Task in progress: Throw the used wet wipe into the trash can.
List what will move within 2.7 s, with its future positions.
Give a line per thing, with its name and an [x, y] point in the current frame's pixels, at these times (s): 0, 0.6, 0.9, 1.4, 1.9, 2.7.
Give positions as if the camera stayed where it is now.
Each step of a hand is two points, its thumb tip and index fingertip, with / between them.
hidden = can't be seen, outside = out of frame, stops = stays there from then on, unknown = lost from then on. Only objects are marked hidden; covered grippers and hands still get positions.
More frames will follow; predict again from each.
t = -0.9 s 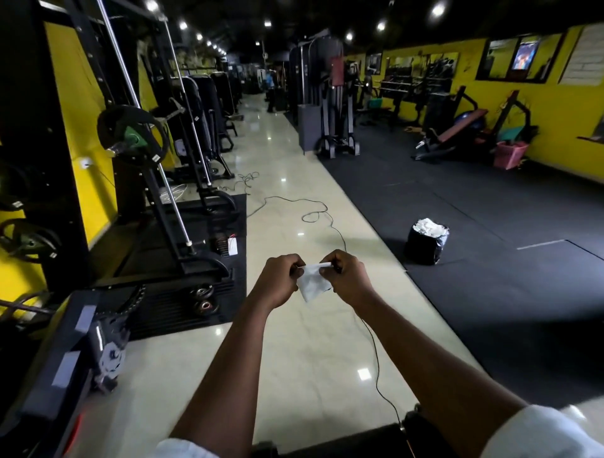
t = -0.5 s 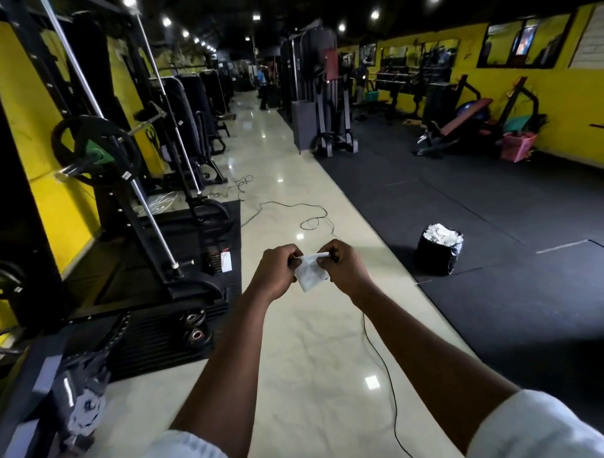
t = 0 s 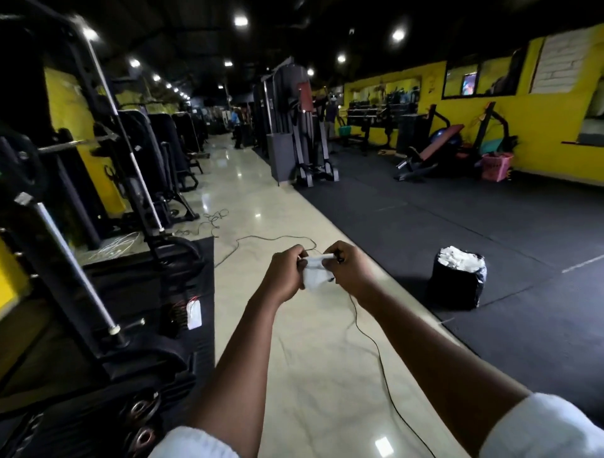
white wet wipe: [316, 271] [337, 217] [351, 200] [386, 187] [428, 185] [454, 224]
left hand: [298, 265]/[303, 267] [331, 212]/[333, 213] [345, 196]/[347, 196] [382, 183]/[383, 182] [425, 182]/[427, 182] [452, 220]/[453, 221]
right hand: [328, 266]/[326, 264] [344, 214]/[343, 213] [358, 198]/[358, 198] [391, 187]/[391, 187] [435, 185]/[435, 184] [459, 226]/[462, 227]

